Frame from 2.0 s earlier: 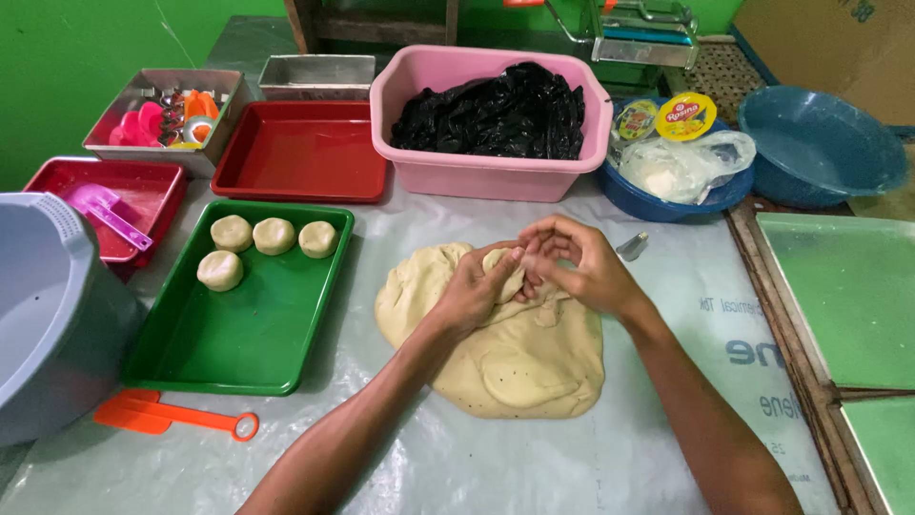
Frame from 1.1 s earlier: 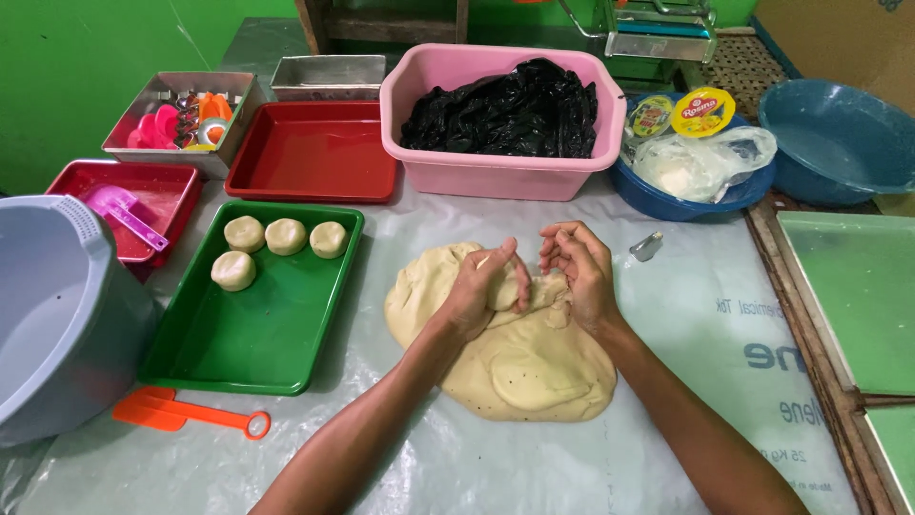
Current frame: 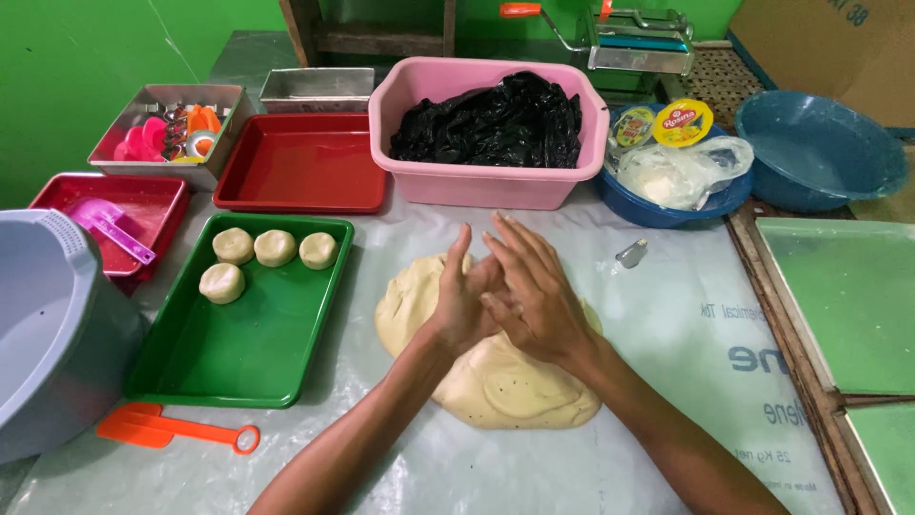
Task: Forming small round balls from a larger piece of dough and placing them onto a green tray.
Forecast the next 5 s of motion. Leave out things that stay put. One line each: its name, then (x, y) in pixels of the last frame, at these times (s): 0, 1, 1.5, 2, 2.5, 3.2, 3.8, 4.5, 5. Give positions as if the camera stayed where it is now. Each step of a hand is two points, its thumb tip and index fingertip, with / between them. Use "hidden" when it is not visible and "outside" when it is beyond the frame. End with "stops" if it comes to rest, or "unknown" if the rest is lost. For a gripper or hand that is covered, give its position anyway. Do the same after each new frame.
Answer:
small dough ball: (495, 290) (498, 272) (490, 275) (482, 273) (495, 280) (494, 272) (488, 291) hidden hidden
left hand: (458, 228)/(536, 244) (480, 238)/(509, 222) (516, 261)/(517, 231) (508, 254)/(509, 246) (490, 248)/(512, 234) (461, 224)/(512, 242) (496, 246)/(522, 231) (438, 262)/(500, 253) (395, 265)/(465, 231)
right hand: (484, 296)/(489, 236) (514, 278)/(493, 246) (517, 261)/(516, 220) (523, 269)/(517, 231) (509, 280)/(509, 240) (484, 300)/(484, 254) (483, 294)/(497, 225) (463, 318)/(466, 276) (443, 381)/(440, 307)

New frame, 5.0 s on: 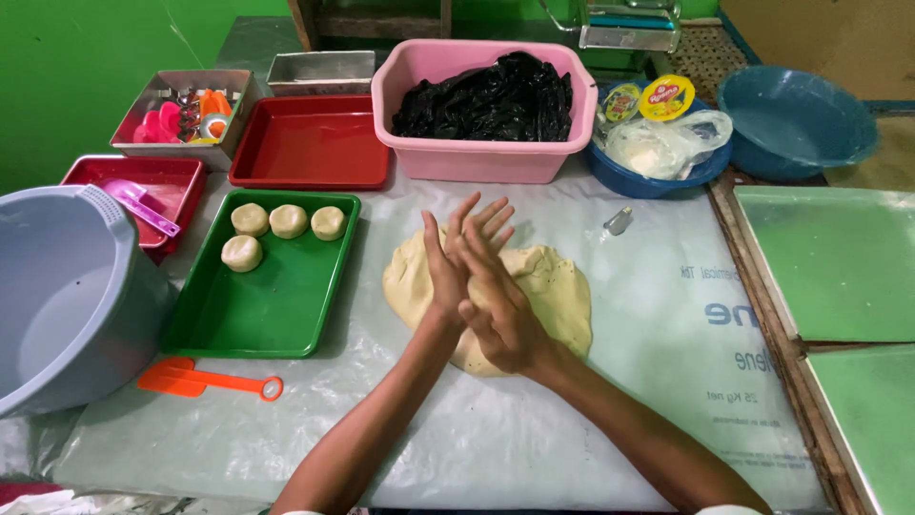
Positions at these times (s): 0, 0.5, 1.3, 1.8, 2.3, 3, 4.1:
small dough ball: hidden (506, 291) (476, 279) (527, 288) (548, 298) (481, 269) (518, 258)
left hand: (422, 216)/(480, 190) (466, 260)/(474, 171) (462, 266)/(454, 173) (509, 300)/(502, 189) (544, 331)/(528, 223) (419, 211)/(486, 199) (528, 275)/(497, 222)
right hand: (465, 304)/(463, 245) (531, 264)/(520, 208) (498, 290)/(485, 217) (548, 255)/(518, 209) (600, 232)/(549, 180) (479, 303)/(473, 227) (502, 272)/(509, 237)

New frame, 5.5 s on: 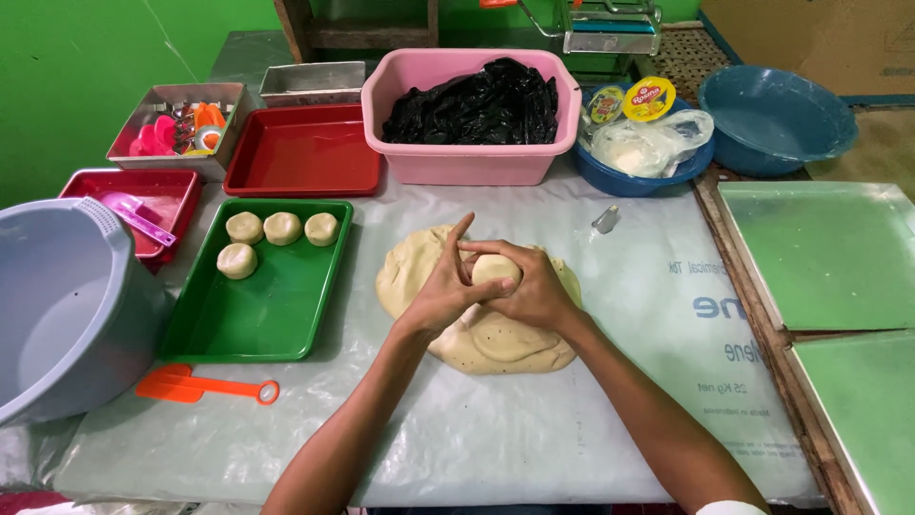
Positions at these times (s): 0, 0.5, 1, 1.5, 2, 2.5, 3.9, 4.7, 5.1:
small dough ball: (495, 272) (487, 278) (492, 273) (499, 275) (501, 278) (492, 265) (499, 275) (482, 265) (474, 263)
left hand: (508, 286)/(467, 216) (497, 276)/(467, 215) (491, 260)/(467, 225) (507, 277)/(474, 229) (514, 293)/(477, 231) (502, 277)/(473, 214) (507, 279)/(472, 219) (513, 286)/(488, 225) (504, 282)/(480, 233)
right hand: (473, 299)/(467, 250) (466, 303)/(465, 231) (466, 291)/(479, 254) (479, 292)/(486, 260) (486, 292)/(489, 268) (474, 286)/(480, 249) (478, 293)/(476, 248) (480, 286)/(476, 242) (486, 282)/(474, 253)

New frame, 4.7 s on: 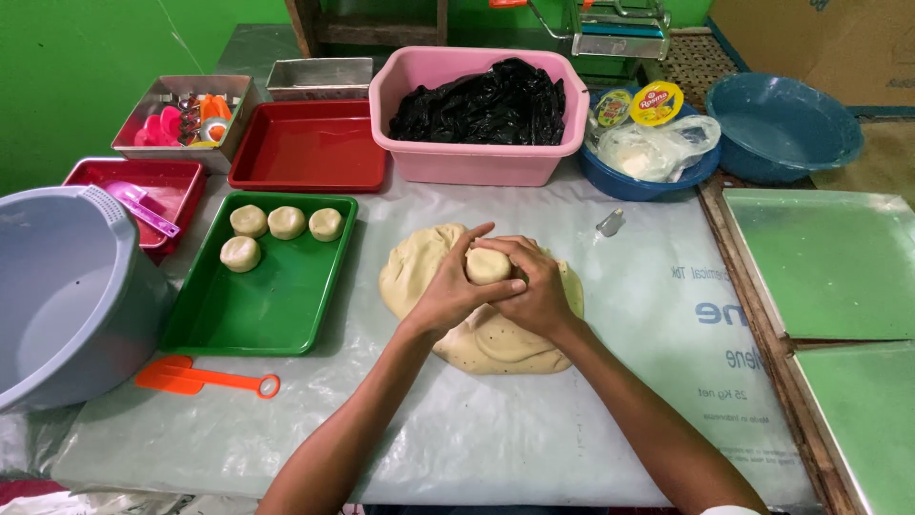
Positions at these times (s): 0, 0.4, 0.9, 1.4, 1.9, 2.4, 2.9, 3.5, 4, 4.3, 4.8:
small dough ball: (488, 265) (479, 263) (478, 266) (480, 267) (481, 274) (496, 278) stops
left hand: (519, 286)/(493, 225) (508, 282)/(485, 233) (502, 281)/(491, 236) (502, 285)/(483, 230) (484, 252)/(474, 223) (510, 279)/(477, 223) (513, 291)/(470, 219) (505, 272)/(471, 218) (507, 267)/(469, 228) (510, 271)/(514, 264) (511, 277)/(507, 272)
right hand: (484, 286)/(482, 242) (491, 281)/(480, 253) (486, 291)/(469, 244) (495, 288)/(469, 251) (466, 296)/(469, 250) (473, 298)/(474, 254) (474, 295)/(476, 244) (474, 294)/(474, 251) (474, 290)/(479, 264) (481, 289)/(490, 261) (480, 288)/(481, 259)

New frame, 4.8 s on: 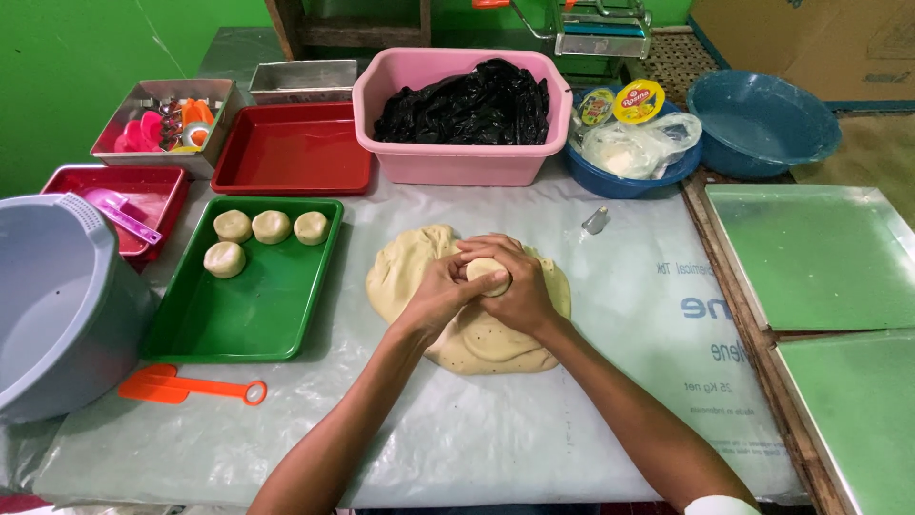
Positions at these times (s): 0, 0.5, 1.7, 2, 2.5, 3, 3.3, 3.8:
small dough ball: (488, 275) (482, 272) (488, 275) (482, 263) (466, 262) stops
left hand: (498, 277)/(495, 272) (498, 282)/(466, 228) (500, 278)/(457, 229) (488, 263)/(469, 226) (492, 268)/(492, 266) (487, 285)/(492, 279) (494, 286)/(490, 270) (487, 275)/(486, 247)
right hand: (468, 288)/(468, 259) (465, 290)/(466, 251) (468, 288)/(469, 260) (462, 290)/(466, 245) (468, 282)/(459, 243) (481, 288)/(453, 256) (478, 290)/(454, 249) (469, 294)/(460, 241)

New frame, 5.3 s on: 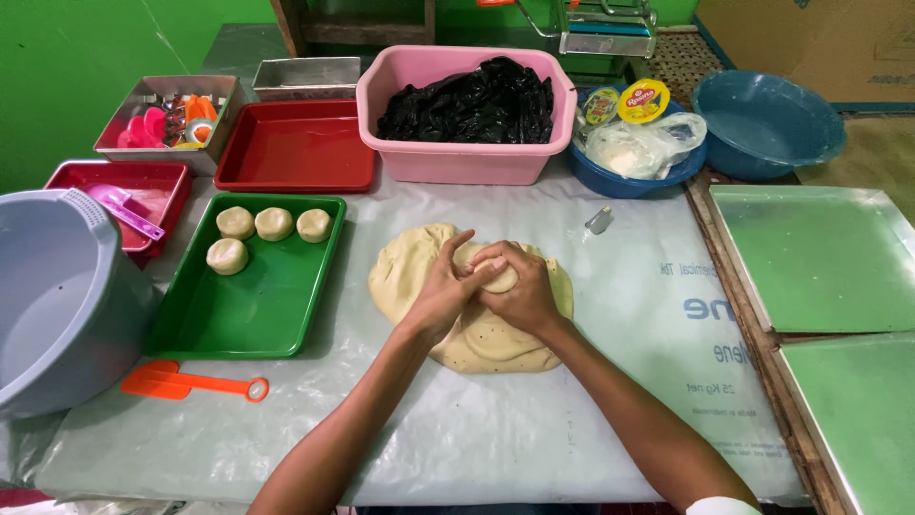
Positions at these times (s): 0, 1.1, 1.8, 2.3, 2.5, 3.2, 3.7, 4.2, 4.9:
small dough ball: (495, 275) (488, 179) (257, 258) (252, 263) (256, 264) (256, 255) stops
left hand: (498, 265)/(469, 234) (452, 251)/(452, 229) (470, 295)/(453, 248) (468, 287)/(453, 247) (468, 288)/(453, 248) (459, 287)/(451, 257) (461, 266)/(451, 231) (517, 238)/(491, 210) (540, 259)/(513, 228)
right hand: (473, 282)/(479, 261) (463, 202)/(468, 161) (247, 281)/(237, 248) (241, 283)/(242, 247) (246, 285)/(249, 249) (312, 257)/(319, 235) (486, 240)/(499, 250) (505, 232)/(517, 253) (525, 212)/(528, 251)

